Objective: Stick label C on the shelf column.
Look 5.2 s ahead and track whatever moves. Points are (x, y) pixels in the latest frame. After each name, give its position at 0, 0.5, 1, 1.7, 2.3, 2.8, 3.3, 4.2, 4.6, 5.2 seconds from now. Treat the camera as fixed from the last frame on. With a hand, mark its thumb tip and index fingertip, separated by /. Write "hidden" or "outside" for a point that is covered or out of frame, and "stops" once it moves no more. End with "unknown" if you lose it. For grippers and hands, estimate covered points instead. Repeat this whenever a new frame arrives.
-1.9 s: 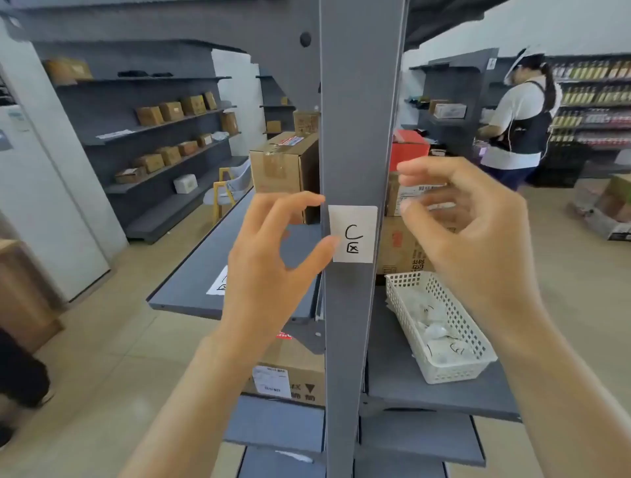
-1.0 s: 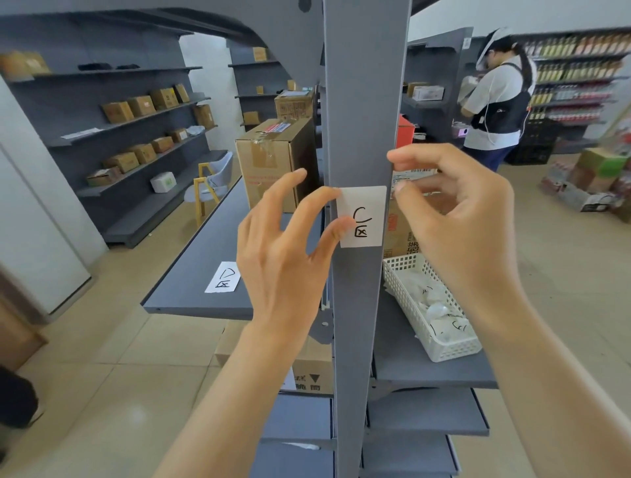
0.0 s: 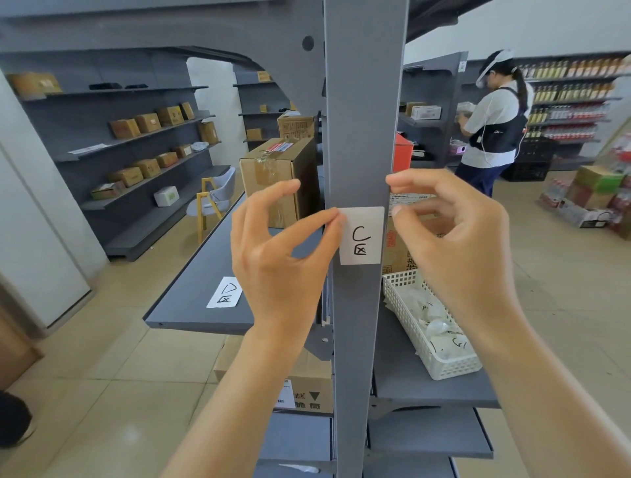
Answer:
left hand: (337, 216)/(328, 209) (342, 221)/(337, 206) (338, 217)/(335, 215) (332, 208)/(326, 212) (326, 212)/(328, 220) (330, 209)/(332, 215) (332, 212)/(334, 224) (344, 222)/(330, 213) stops
right hand: (405, 211)/(390, 179) (404, 209)/(389, 181) (390, 219)/(380, 194) (395, 218)/(383, 195) (399, 212)/(389, 185) (401, 211)/(391, 185) (403, 205)/(397, 178) (397, 220)/(394, 189) stops

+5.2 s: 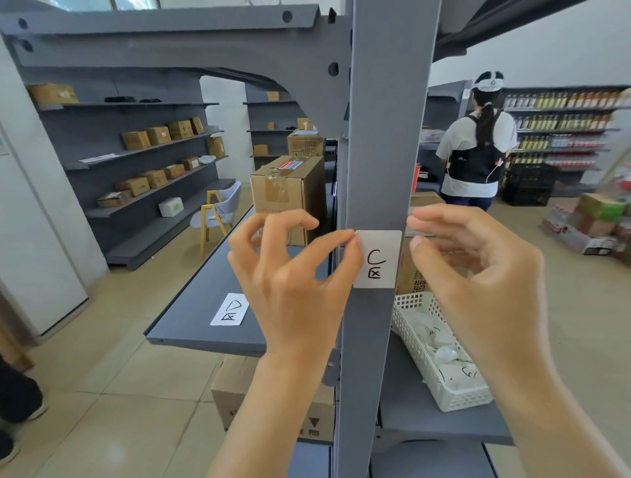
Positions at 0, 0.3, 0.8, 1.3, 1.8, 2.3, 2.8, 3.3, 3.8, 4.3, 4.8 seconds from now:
white label marked C: (378, 259) (378, 259) (380, 261) (373, 276) (371, 272) (347, 263) (347, 265) (365, 291) (416, 293) (493, 296) (455, 340)
left hand: (350, 230)/(345, 231) (340, 225)/(343, 237) (352, 246)/(345, 248) (369, 274)/(356, 248) (352, 254)/(319, 233) (324, 265)/(289, 216) (353, 298)/(342, 239) (355, 291)/(367, 281) (415, 267)/(427, 286) (488, 294)/(505, 285) (439, 319)/(452, 294)
right hand: (419, 242)/(413, 215) (421, 236)/(419, 207) (414, 252)/(408, 218) (387, 267)/(392, 267) (374, 261)/(402, 194) (374, 267)/(345, 253) (358, 293)/(358, 239) (373, 282)/(373, 263) (420, 282)/(431, 284) (503, 294)/(498, 281) (482, 337)/(459, 333)

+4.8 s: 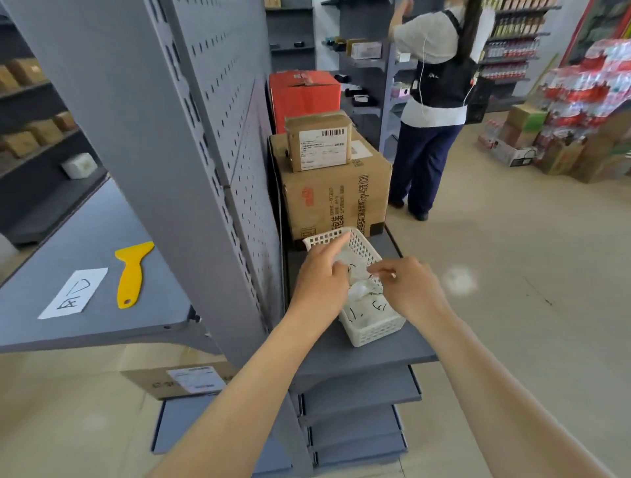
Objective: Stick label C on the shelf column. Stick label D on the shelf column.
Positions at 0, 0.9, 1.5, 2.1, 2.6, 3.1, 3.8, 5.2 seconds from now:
white label marked D: (74, 293) (74, 293) (74, 293) (64, 302) (41, 334) outside outside outside
left hand: (335, 260)/(350, 229) (18, 259)/(45, 238) (49, 285)/(53, 267) (36, 294)/(33, 262) (37, 332)/(28, 304) outside outside outside
right hand: (387, 270)/(366, 269) outside (72, 279)/(95, 248) (38, 301)/(64, 280) (5, 346)/(38, 289) outside outside outside

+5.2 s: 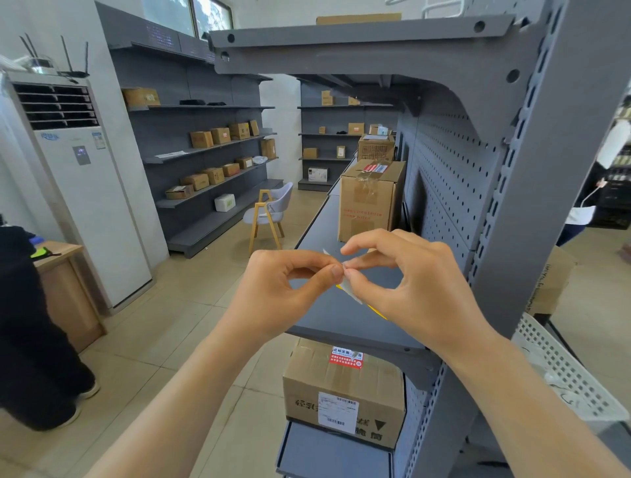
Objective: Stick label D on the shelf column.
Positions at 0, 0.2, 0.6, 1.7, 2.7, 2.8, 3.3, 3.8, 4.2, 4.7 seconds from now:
white label marked D: (343, 279) (341, 276) (353, 258) outside outside outside (561, 236) (526, 248) stops
label backing paper: hidden hidden (342, 281) (614, 382) hidden hidden hidden hidden hidden hidden
left hand: (341, 268)/(345, 265) (337, 265)/(340, 260) (313, 264)/(323, 272) (592, 356)/(608, 370) outside outside (550, 229)/(526, 198) (525, 231)/(507, 205) (522, 227)/(493, 198) (517, 218)/(486, 196)
right hand: (346, 272)/(343, 249) (346, 269)/(344, 250) (388, 244)/(408, 226) outside outside outside (592, 233)/(586, 237) (546, 247)/(540, 257) stops

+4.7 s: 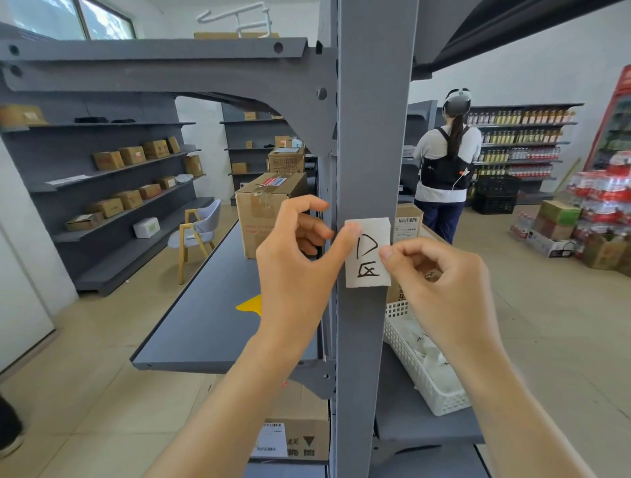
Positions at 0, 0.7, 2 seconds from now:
left hand: (353, 224)/(326, 205) (355, 211)/(337, 208) (359, 264)/(324, 246)
right hand: (384, 249)/(383, 258) (369, 210)/(399, 225) (364, 259)/(399, 239)

